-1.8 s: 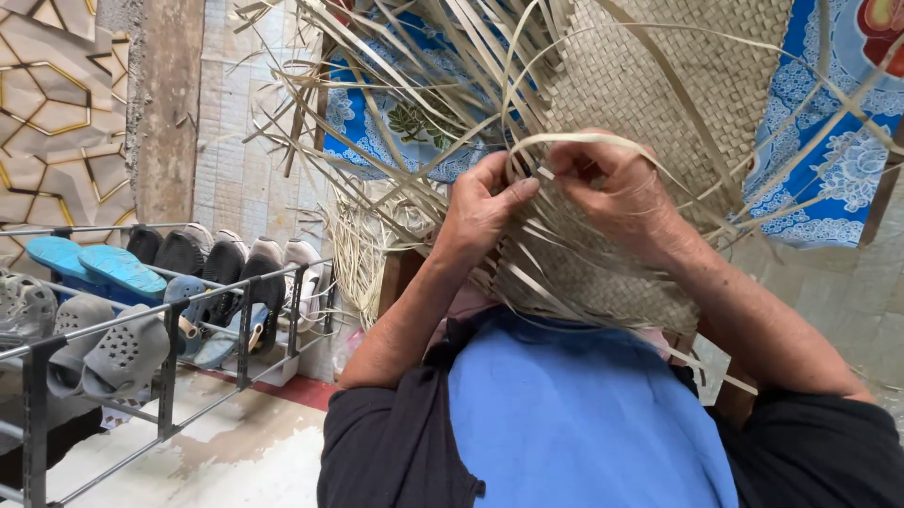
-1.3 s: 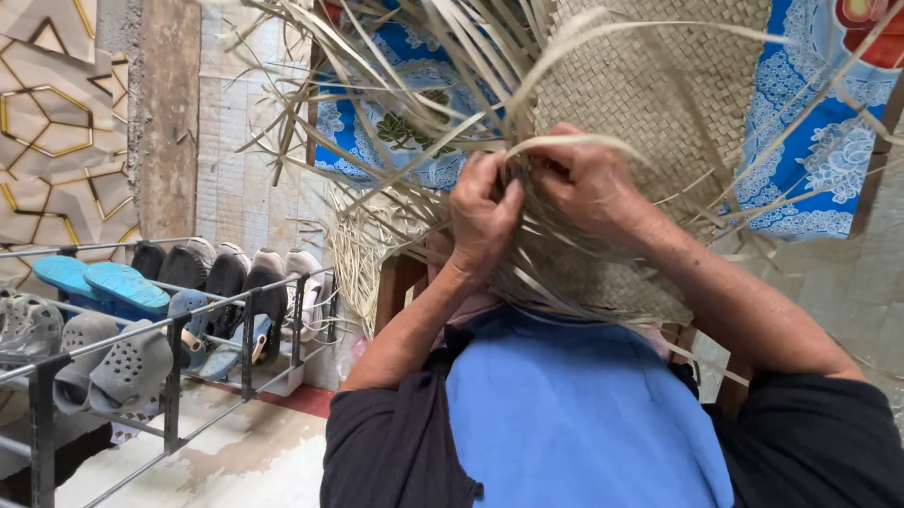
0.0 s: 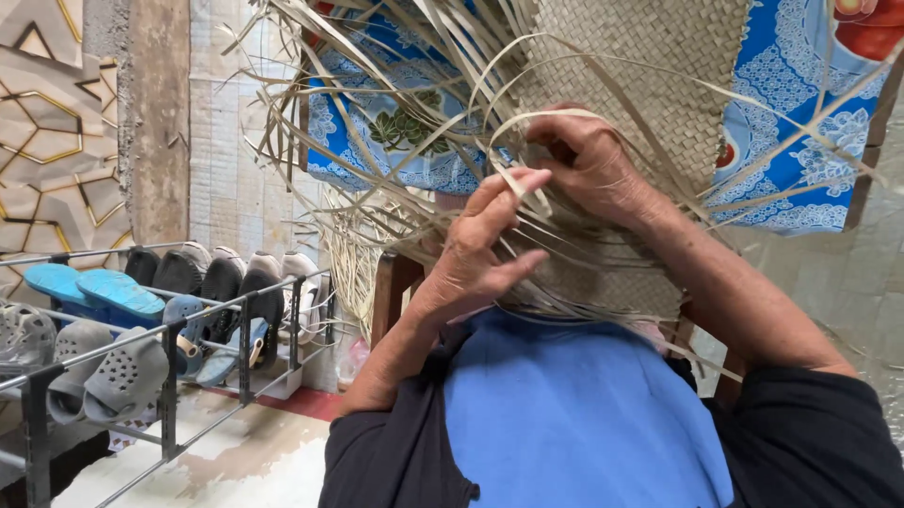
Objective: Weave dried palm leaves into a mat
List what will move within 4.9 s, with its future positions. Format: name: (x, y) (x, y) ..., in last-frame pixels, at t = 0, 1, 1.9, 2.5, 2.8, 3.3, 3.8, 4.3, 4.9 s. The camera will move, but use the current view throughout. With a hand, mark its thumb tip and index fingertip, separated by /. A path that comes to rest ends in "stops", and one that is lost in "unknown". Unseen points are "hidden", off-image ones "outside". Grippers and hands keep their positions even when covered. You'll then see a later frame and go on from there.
partly woven palm leaf mat: (629, 127) (616, 146) (606, 145) (606, 146) (613, 145) (598, 145) stops
left hand: (552, 253)/(542, 169) (461, 252)/(434, 272) (440, 233)/(443, 244) (419, 236)/(427, 210) (476, 213)/(467, 210) (451, 201)/(452, 203) (304, 206)/(294, 182) (473, 203)/(474, 194) (354, 242)/(358, 191)
right hand: (537, 164)/(523, 135) (520, 179)/(507, 145) (521, 175)/(508, 147) (521, 177)/(510, 148) (523, 174)/(518, 161) (477, 203)/(479, 205) (491, 199)/(489, 203) (482, 194)/(482, 201) (514, 165)/(502, 168)

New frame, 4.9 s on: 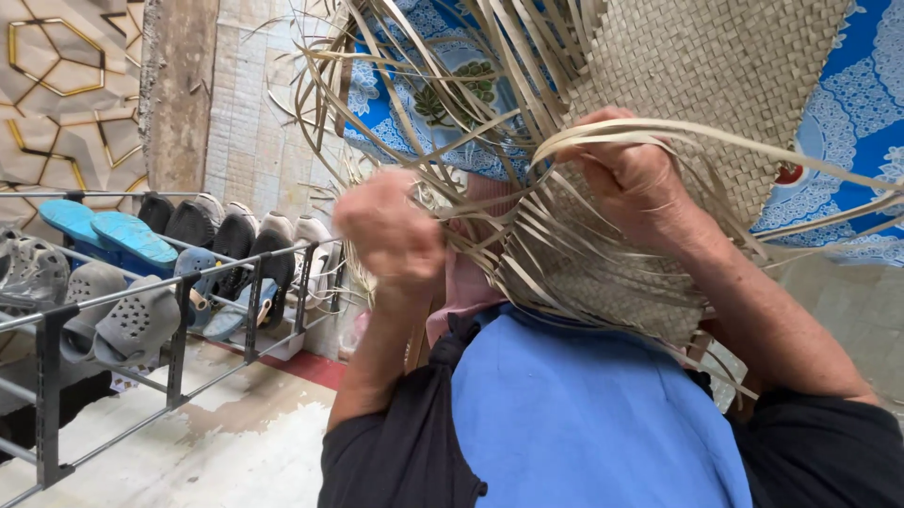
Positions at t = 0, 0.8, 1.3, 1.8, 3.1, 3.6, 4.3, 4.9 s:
partly woven palm leaf mat: (675, 141) (683, 132) (678, 131) (668, 134) (654, 147) (658, 144) (660, 136) (661, 144)
left hand: (393, 221)/(404, 169) (520, 190)/(511, 200) (522, 194)/(525, 190) (517, 194)/(529, 188) (525, 194)/(528, 190) (530, 192)/(532, 195) (532, 188)/(532, 197) (531, 183)/(533, 183)
right hand: (569, 157)/(557, 159) (573, 161)/(570, 149) (581, 163)/(571, 151) (514, 199)/(510, 186) (557, 216)/(543, 213) (534, 184)/(562, 201) (573, 210)/(567, 208) (558, 222)/(560, 231)

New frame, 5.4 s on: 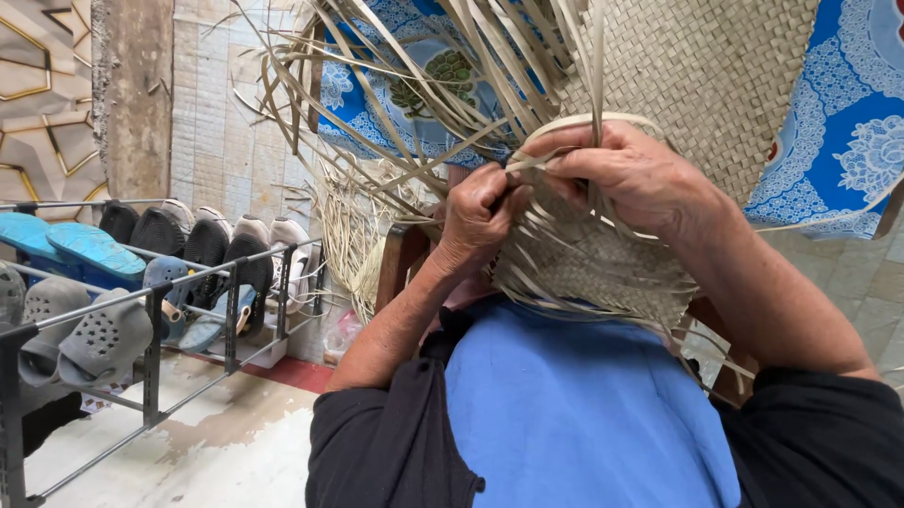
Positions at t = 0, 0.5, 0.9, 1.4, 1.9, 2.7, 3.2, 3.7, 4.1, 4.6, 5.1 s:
left hand: (529, 186)/(524, 188) (524, 186)/(522, 198) (526, 180)/(525, 193) (533, 179)/(525, 198) (535, 174)/(513, 192) (547, 169)/(526, 188) (542, 160)/(533, 175) (553, 163)/(539, 171) (538, 167)/(530, 173) (394, 3)/outside (520, 177)/(505, 188)
right hand: (554, 170)/(524, 158) (522, 184)/(520, 168) (539, 176)/(542, 174) (566, 181)/(586, 175) (564, 211)/(557, 208) (545, 160)/(545, 153) (557, 192)/(563, 191) (587, 368)/(592, 317) (594, 219)/(598, 229) (559, 228)/(597, 232) (541, 164)/(537, 159)

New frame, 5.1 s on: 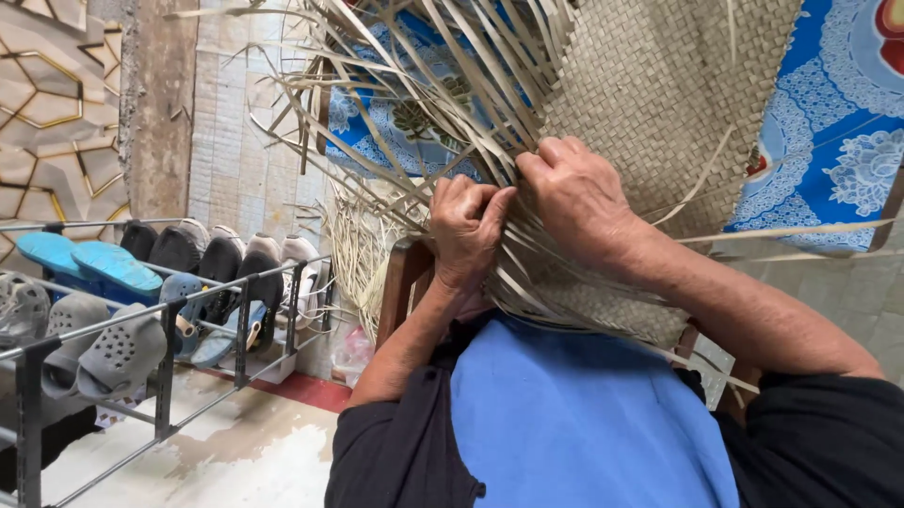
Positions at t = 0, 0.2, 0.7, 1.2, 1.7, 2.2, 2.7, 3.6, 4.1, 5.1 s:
long dried palm leaf strip: hidden hidden hidden hidden hidden (482, 185) (496, 203) (548, 201) (570, 228) (551, 227)
left hand: (514, 190)/(500, 201) (511, 183)/(495, 197) (531, 187)/(541, 167) (359, 226)/(330, 194) (513, 203)/(509, 196) (405, 214)/(408, 214) (452, 197)/(461, 200) (447, 192)/(459, 196) (400, 200)/(405, 193) (494, 202)/(502, 224)
right hand: (534, 178)/(530, 173) (541, 181)/(553, 166) (546, 191)/(541, 181) (530, 194)/(532, 187) (523, 194)/(526, 188) (536, 183)/(531, 171) (535, 221)/(530, 223) (632, 223)/(640, 244) (628, 252)/(610, 247) (575, 229)/(570, 239)

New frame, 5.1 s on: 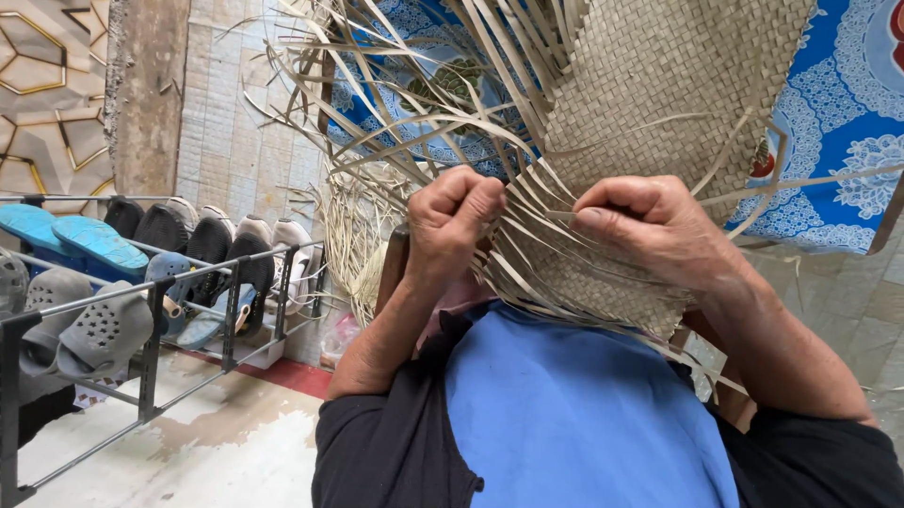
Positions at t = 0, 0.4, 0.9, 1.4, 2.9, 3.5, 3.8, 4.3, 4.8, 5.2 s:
left hand: (502, 185)/(508, 208) (551, 226)/(558, 229) (551, 228)/(555, 225) (551, 225)/(552, 222) (556, 221)/(560, 221) (553, 213)/(555, 210) (554, 214)/(555, 211) (550, 210)/(553, 206) (555, 215)/(557, 215) (553, 215)/(552, 215)
right hand: (581, 216)/(575, 226) (567, 225)/(562, 229) (560, 228)/(561, 232) (557, 224)/(560, 229) (559, 220)/(564, 223) (558, 216)/(567, 217) (558, 216)/(565, 219) (559, 209)/(565, 213) (559, 211)/(565, 217) (567, 215)/(566, 209)

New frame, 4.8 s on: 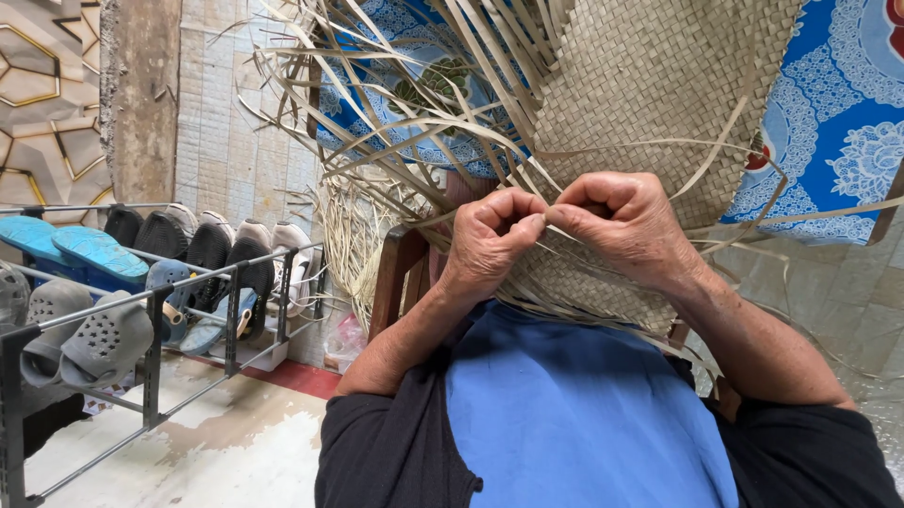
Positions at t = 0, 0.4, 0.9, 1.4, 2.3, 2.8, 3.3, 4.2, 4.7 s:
long dried palm leaf strip: (545, 214) (545, 216) (565, 215) (579, 222) (621, 199) (609, 208) (602, 210) (599, 215) (619, 220)
left hand: (545, 216)/(547, 216) (542, 217)/(541, 216) (559, 217)/(559, 214) (557, 238)/(557, 244) (562, 251)/(542, 266) (577, 239)/(573, 238) (570, 250)/(552, 265) (568, 246)/(536, 266) (569, 238)/(559, 257)
right hand: (549, 212)/(555, 218) (554, 217)/(553, 211) (574, 213)/(575, 221) (605, 202)/(606, 213) (669, 158)/(664, 168) (594, 216)/(595, 229) (589, 229)/(597, 202) (601, 204)/(601, 207) (646, 200)/(642, 210)

